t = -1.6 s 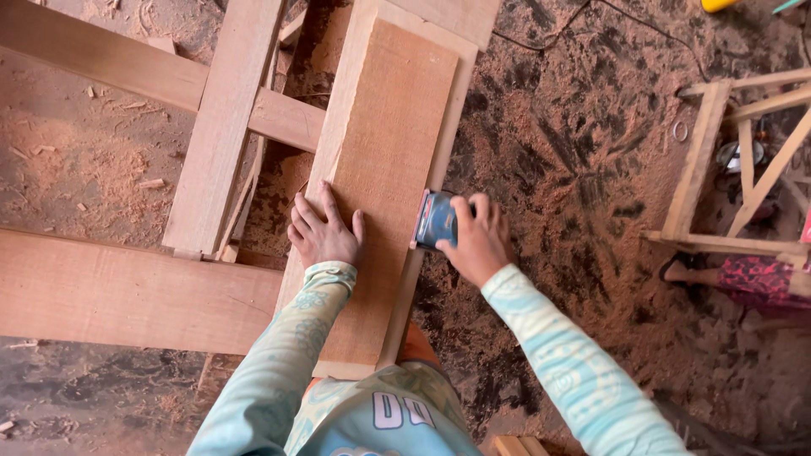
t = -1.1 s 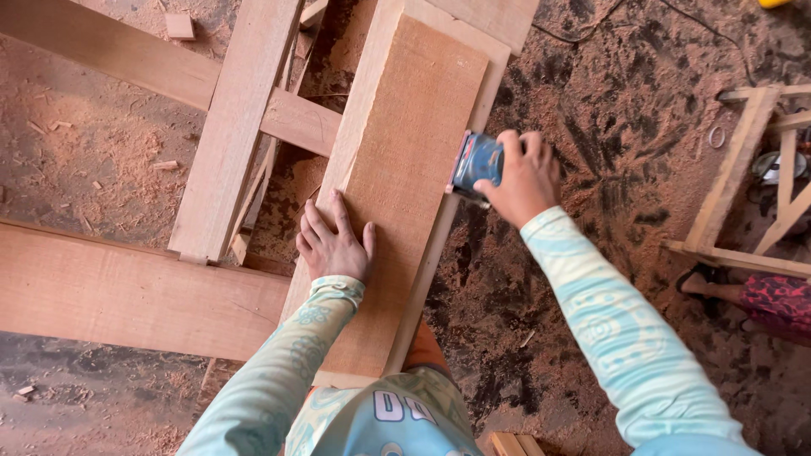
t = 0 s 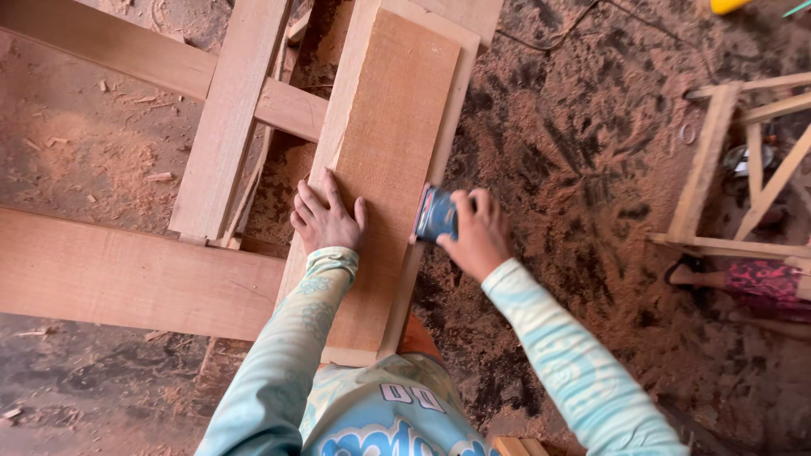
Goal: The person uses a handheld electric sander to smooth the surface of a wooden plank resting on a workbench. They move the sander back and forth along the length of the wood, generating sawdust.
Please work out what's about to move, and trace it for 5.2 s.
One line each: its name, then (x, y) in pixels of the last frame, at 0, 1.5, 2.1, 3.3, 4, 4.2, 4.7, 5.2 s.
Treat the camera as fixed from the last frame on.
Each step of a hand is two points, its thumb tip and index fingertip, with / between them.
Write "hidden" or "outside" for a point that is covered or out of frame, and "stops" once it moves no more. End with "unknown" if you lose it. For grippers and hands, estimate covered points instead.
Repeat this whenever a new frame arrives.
blue electric palm sander: (438, 215) (477, 87) (450, 172) (483, 58) (467, 135) (459, 164) (489, 46) (481, 86)
left hand: (360, 199)/(320, 168) (368, 189)/(329, 156) (363, 188)/(323, 157) (369, 185)/(328, 153) (369, 187)/(330, 156) (370, 189)/(331, 159) (374, 184)/(334, 154) (375, 182)/(335, 151)
right hand: (442, 242)/(456, 203) (479, 108)/(495, 61) (456, 197)/(467, 156) (486, 80)/(502, 30) (474, 159)/(486, 116) (468, 187)/(479, 144) (492, 65)/(508, 15) (486, 112)/(502, 65)

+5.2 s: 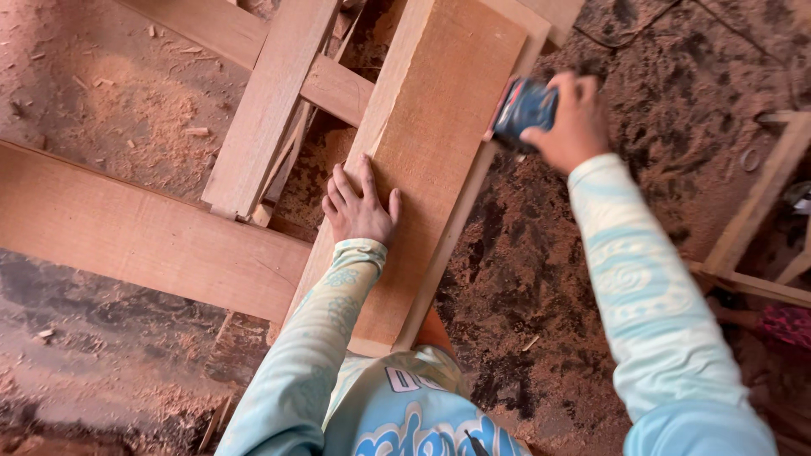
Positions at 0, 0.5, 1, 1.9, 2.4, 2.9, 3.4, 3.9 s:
blue electric palm sander: (526, 110) (443, 298) (453, 279) (561, 23) (468, 250) (420, 353) (474, 228) (560, 44)
left hand: (395, 192)/(360, 154) (396, 196)/(359, 160) (397, 195)/(359, 158) (401, 185)/(363, 148) (401, 185)/(362, 149) (398, 189)/(356, 153) (398, 184)/(361, 146) (406, 177)/(369, 139)
right hand: (525, 138)/(553, 93) (442, 325)/(460, 293) (454, 304)/(476, 271) (561, 44)/outside (476, 276)/(494, 240) (416, 378)/(434, 346) (478, 254)/(502, 216) (559, 70)/(592, 11)

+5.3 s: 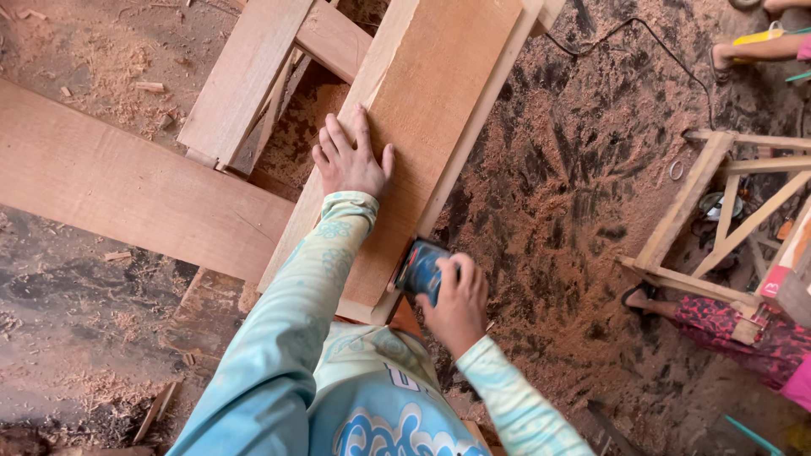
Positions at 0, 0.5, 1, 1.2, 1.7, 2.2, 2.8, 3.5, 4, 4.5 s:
blue electric palm sander: (426, 271) (494, 109) (543, 13) (495, 102) (410, 306) (428, 256) (518, 29) (478, 150) (408, 313) (434, 237)
left hand: (388, 146)/(354, 104) (389, 144)/(355, 103) (388, 143)/(354, 103) (385, 140)/(350, 100) (386, 140)/(349, 100) (384, 141)/(348, 99) (392, 120)/(354, 77) (387, 128)/(352, 86) (386, 131)/(351, 89) (384, 135)/(350, 92)
right hand: (422, 295)/(443, 265) (497, 131)/(520, 88) (542, 32)/outside (500, 127)/(523, 83) (403, 330)/(426, 303) (427, 280)/(447, 250) (520, 52)/(547, 5) (480, 173)/(504, 134) (400, 338)/(423, 308) (428, 261)/(451, 229)

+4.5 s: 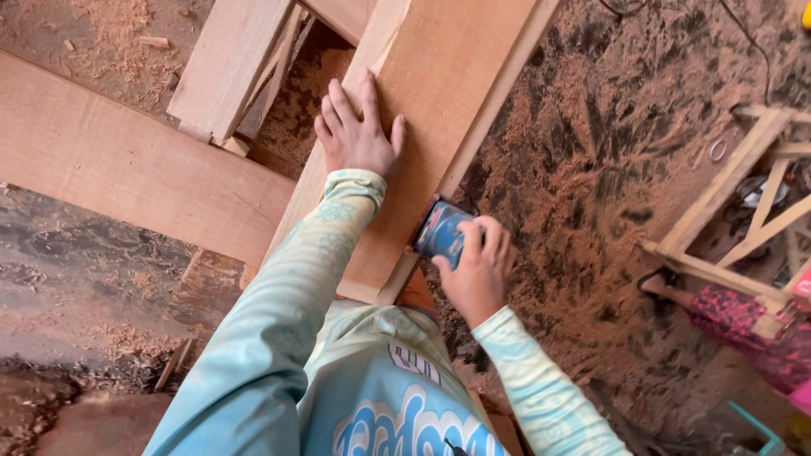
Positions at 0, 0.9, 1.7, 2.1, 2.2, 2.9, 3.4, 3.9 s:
blue electric palm sander: (446, 233) outside (415, 296) (405, 303) (409, 297) (413, 288) (419, 269) (473, 341)
wooden plank with raised center: (424, 91) (424, 91) (424, 91) (424, 91) (424, 91) (424, 91) (424, 91) (412, 70)
left hand: (400, 115)/(361, 68) (397, 93)/(358, 40) (402, 90)/(362, 50) (399, 90)/(362, 56) (399, 91)/(360, 57) (396, 87)/(355, 57) (386, 81)/(345, 39) (348, 128)/(304, 92)
right hand: (438, 257)/(464, 227) outside (404, 320)/(429, 293) (395, 326)/(420, 302) (401, 320)/(426, 296) (400, 311)/(425, 288) (419, 295)/(441, 258) (467, 356)/(500, 349)

